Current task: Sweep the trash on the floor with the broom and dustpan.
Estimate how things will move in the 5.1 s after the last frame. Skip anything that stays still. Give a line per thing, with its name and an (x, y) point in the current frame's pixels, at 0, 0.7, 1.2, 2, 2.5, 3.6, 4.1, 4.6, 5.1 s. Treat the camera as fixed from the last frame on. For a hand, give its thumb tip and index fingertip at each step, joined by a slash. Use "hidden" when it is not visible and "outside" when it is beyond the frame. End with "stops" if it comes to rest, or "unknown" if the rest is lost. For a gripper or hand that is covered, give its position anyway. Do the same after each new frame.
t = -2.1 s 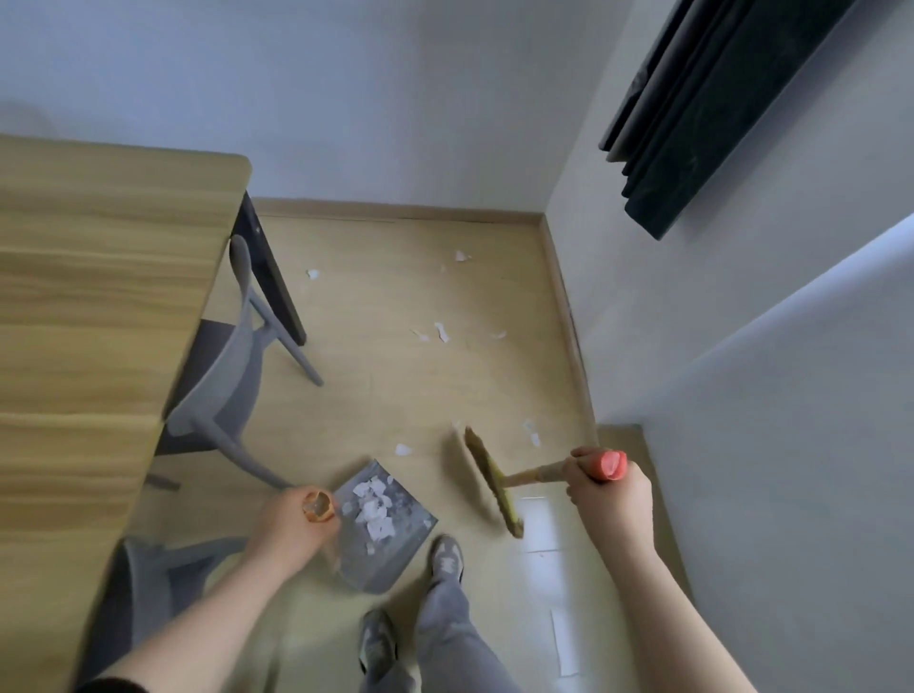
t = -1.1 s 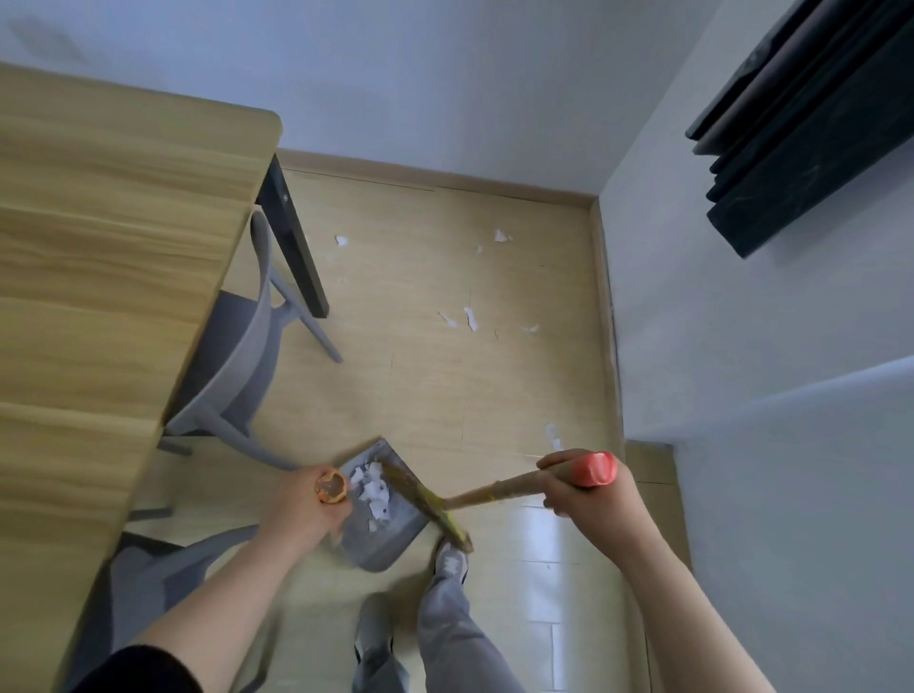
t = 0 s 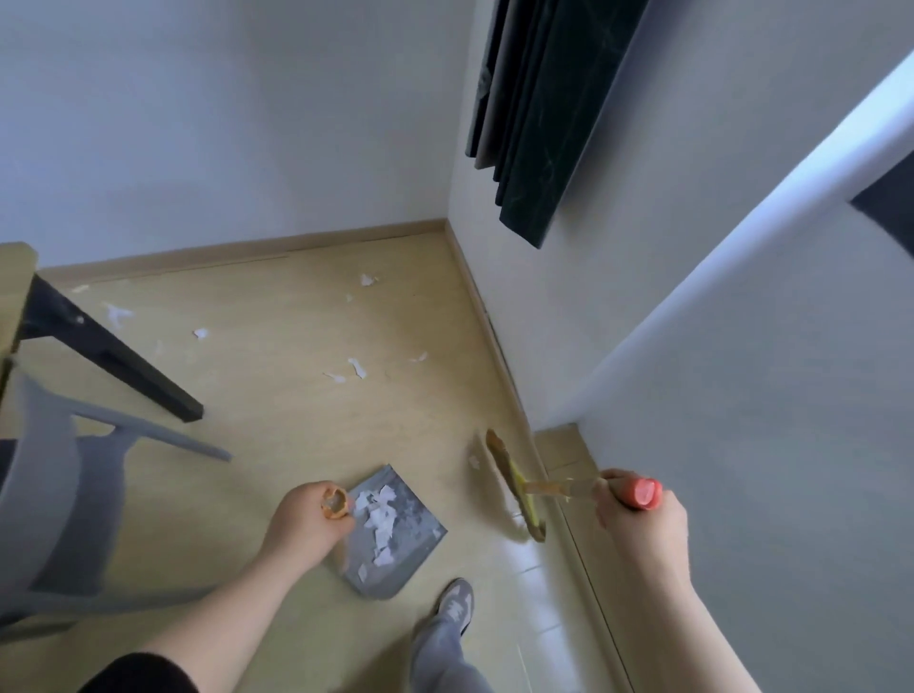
broom with red-capped handle: (550, 487) (531, 430) (495, 428) (355, 323) (354, 243) (296, 215) (385, 223) (411, 242) (389, 223)
gray dustpan with orange handle: (387, 532) (427, 458) (382, 464) (262, 379) (263, 307) (239, 293) (285, 282) (321, 282) (323, 284)
pile of white paper scraps: (378, 520) (420, 449) (379, 453) (259, 368) (256, 300) (236, 288) (284, 275) (319, 277) (319, 279)
left hand: (345, 527)/(352, 515) (393, 456)/(398, 446) (355, 463)/(357, 453) (223, 395)/(222, 381) (223, 309)/(225, 310) (218, 296)/(218, 293) (273, 297)/(268, 278) (306, 295)/(306, 278) (302, 294)/(300, 281)
right hand: (605, 501)/(599, 500) (581, 433)/(572, 431) (550, 435)/(550, 441) (408, 316)/(377, 302) (384, 227)/(380, 232) (341, 214)/(310, 189) (428, 212)/(411, 209) (430, 239)/(440, 247) (432, 216)/(411, 211)

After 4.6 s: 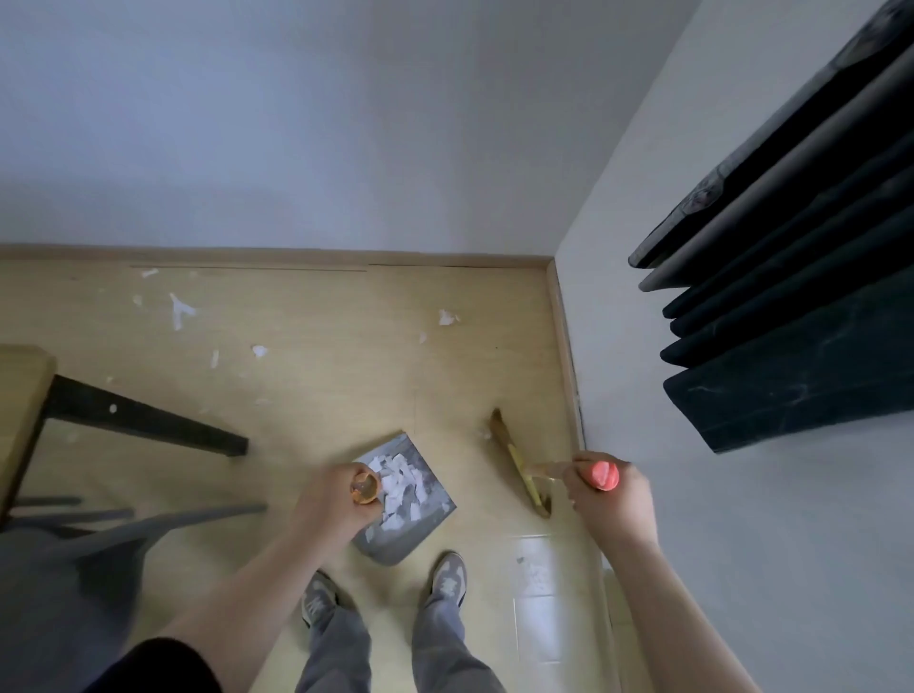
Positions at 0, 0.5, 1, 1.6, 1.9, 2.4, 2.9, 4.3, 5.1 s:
broom with red-capped handle: (543, 470) (525, 479) (550, 465) (542, 354) (505, 286) (540, 205) (545, 161) (480, 188) (491, 172)
gray dustpan with orange handle: (400, 500) (403, 502) (398, 511) (405, 414) (376, 348) (401, 280) (421, 253) (403, 234) (395, 235)
pile of white paper scraps: (398, 489) (398, 491) (393, 502) (400, 402) (371, 338) (396, 269) (416, 244) (401, 225) (395, 227)
crumpled white paper scrap: (447, 317) (447, 317) (447, 317) (447, 317) (447, 317) (447, 317) (447, 317) (424, 191) hidden
left hand: (376, 515)/(380, 498) (371, 513)/(372, 498) (360, 526)/(362, 514) (343, 405)/(351, 391) (325, 337)/(333, 326) (368, 267)/(364, 266) (382, 251)/(383, 251) (390, 251)/(386, 247) (373, 258)/(373, 237)
right hand: (576, 481)/(589, 497) (597, 481)/(569, 483) (604, 467)/(586, 471) (600, 352)/(587, 323) (561, 291)/(540, 269) (592, 198)/(584, 186) (575, 167)/(574, 146) (491, 202)/(483, 196) (522, 171)/(515, 167)

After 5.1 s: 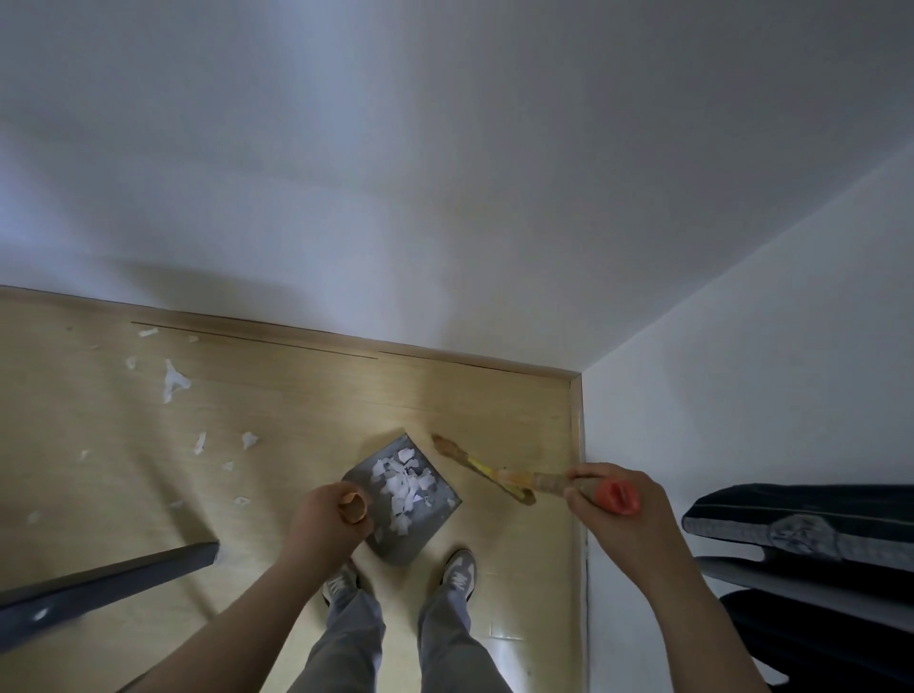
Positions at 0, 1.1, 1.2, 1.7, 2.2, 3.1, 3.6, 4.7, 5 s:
broom with red-capped handle: (531, 481) (282, 454) (247, 451) (172, 359) (117, 356) (97, 418) (8, 426) (117, 452) (113, 427)
gray dustpan with orange handle: (401, 499) (209, 574) (186, 578) (135, 514) (172, 510) (155, 545) (143, 549) (156, 565) (167, 567)
pile of white paper scraps: (403, 486) (200, 563) (177, 568) (121, 507) (157, 509) (143, 552) (128, 553) (146, 573) (155, 573)
left hand: (370, 525)/(372, 511) (169, 621)/(162, 622) (151, 626)/(145, 627) (149, 561)/(119, 560) (179, 564)/(155, 565) (150, 592)/(142, 588) (141, 592)/(132, 591) (157, 604)/(153, 605) (164, 608)/(160, 604)
right hand: (570, 489)/(563, 492) (324, 422)/(304, 426) (291, 417)/(269, 415) (181, 330)/(176, 324) (130, 334)/(120, 334) (97, 355)/(80, 357) (11, 402)/(7, 404) (121, 386)/(110, 388) (123, 366)/(108, 369)

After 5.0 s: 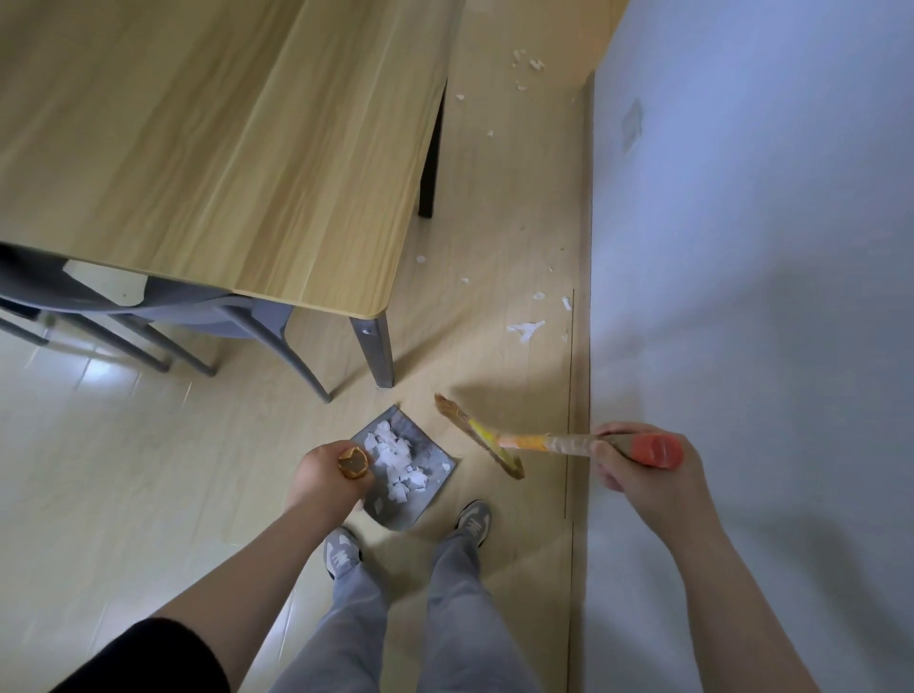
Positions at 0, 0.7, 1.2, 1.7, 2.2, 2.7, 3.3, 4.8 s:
broom with red-capped handle: (531, 443) (536, 478) (526, 438) (540, 453) (590, 455) (617, 471) (701, 410) (691, 233)
gray dustpan with orange handle: (398, 467) (401, 476) (406, 464) (407, 464) (437, 431) (458, 428) (524, 393) (578, 228)
pile of white paper scraps: (394, 459) (400, 468) (400, 455) (403, 455) (432, 421) (455, 420) (522, 384) (579, 221)
left hand: (366, 474)/(369, 469) (370, 470)/(371, 467) (371, 458)/(371, 456) (374, 453)/(371, 455) (407, 438)/(407, 435) (416, 422)/(421, 416) (489, 365)/(488, 363) (568, 210)/(563, 206)
right hand: (591, 445)/(589, 441) (628, 454)/(628, 451) (552, 447)/(550, 442) (613, 448)/(612, 439) (666, 452)/(649, 438) (671, 457)/(675, 448) (761, 411)/(761, 422) (703, 246)/(703, 243)

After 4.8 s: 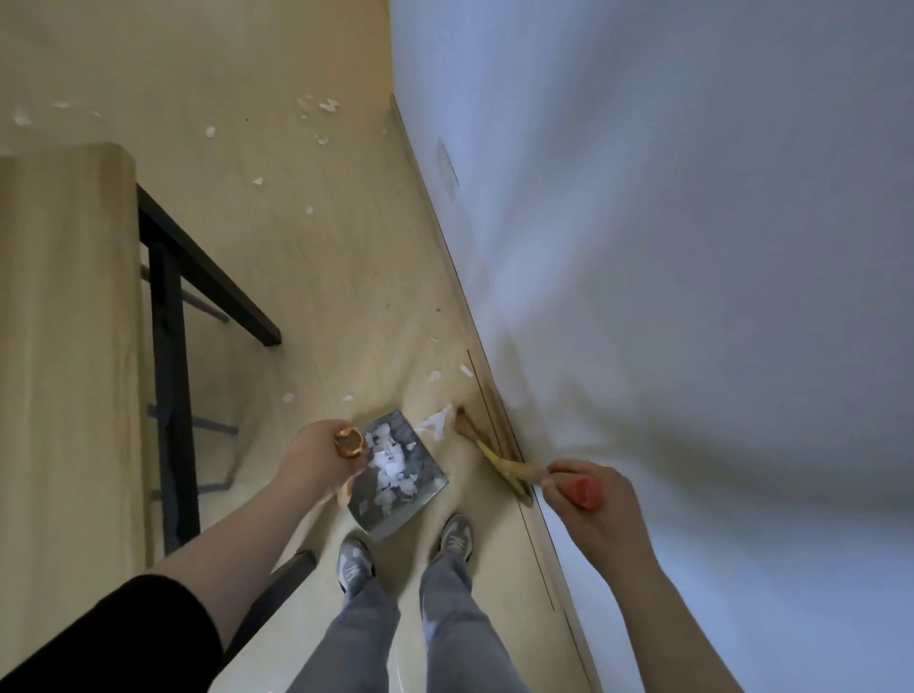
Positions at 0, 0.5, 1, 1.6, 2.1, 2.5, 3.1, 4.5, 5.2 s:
broom with red-capped handle: (520, 470) (518, 473) (494, 450) (522, 468) (531, 428) (493, 385) (500, 393) (470, 442) (399, 474)
gray dustpan with orange handle: (391, 474) (386, 468) (388, 467) (393, 467) (396, 463) (395, 455) (389, 451) (344, 479) (326, 484)
pile of white paper scraps: (388, 462) (386, 454) (387, 454) (394, 456) (396, 452) (394, 443) (389, 441) (341, 468) (320, 488)
large Y-shaped white paper scrap: (436, 421) (410, 418) (403, 422) (407, 431) (413, 425) (416, 416) hidden hidden hidden
left hand: (368, 459)/(361, 449) (364, 446)/(361, 437) (365, 447)/(362, 440) (370, 446)/(369, 440) (370, 443)/(368, 439) (368, 433)/(365, 427) (356, 438)/(357, 430) (320, 505)/(314, 500) (296, 483)/(293, 480)
right hand: (540, 484)/(538, 491) (576, 488)/(565, 493) (527, 452)/(525, 458) (570, 484)/(564, 488) (579, 430)/(575, 439) (513, 382)/(528, 397) (539, 383)/(545, 377) (522, 436)/(524, 445) (457, 445)/(448, 452)

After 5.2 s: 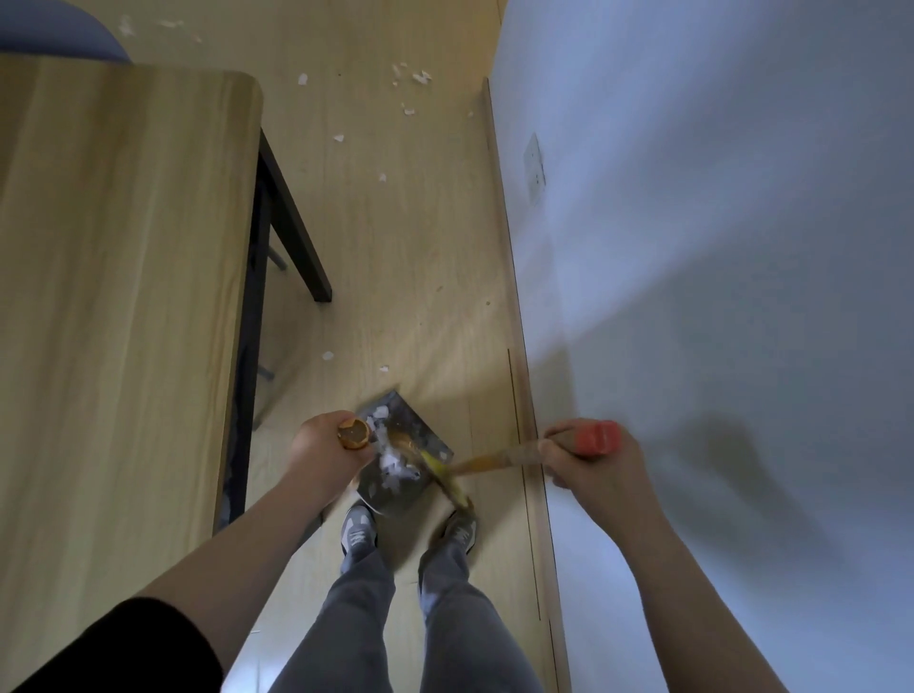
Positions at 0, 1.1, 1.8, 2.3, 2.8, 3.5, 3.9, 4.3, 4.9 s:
broom with red-capped handle: (486, 463) (483, 311) (418, 298) (369, 319) (434, 332) (444, 335) (465, 340) (433, 353) (390, 688)
gray dustpan with orange handle: (397, 454) (388, 417) (361, 417) (349, 422) (353, 424) (357, 444) (375, 456) (402, 496) outside
pile of white paper scraps: (391, 457) (386, 430) (356, 427) (342, 430) (349, 435) (352, 453) (372, 467) (401, 505) outside
left hand: (370, 446)/(367, 443) (366, 455)/(359, 441) (333, 442)/(325, 434) (327, 447)/(318, 439) (330, 445)/(329, 440) (347, 472)/(343, 467) (357, 513)/(352, 497) (408, 561)/(396, 557) outside
right hand: (548, 448)/(540, 453) (518, 286)/(517, 300) (448, 255)/(443, 253) (399, 322)/(388, 318) (467, 290)/(462, 289) (475, 292)/(467, 289) (475, 285)/(466, 291) (424, 318)/(411, 314) (352, 662)/(340, 667)

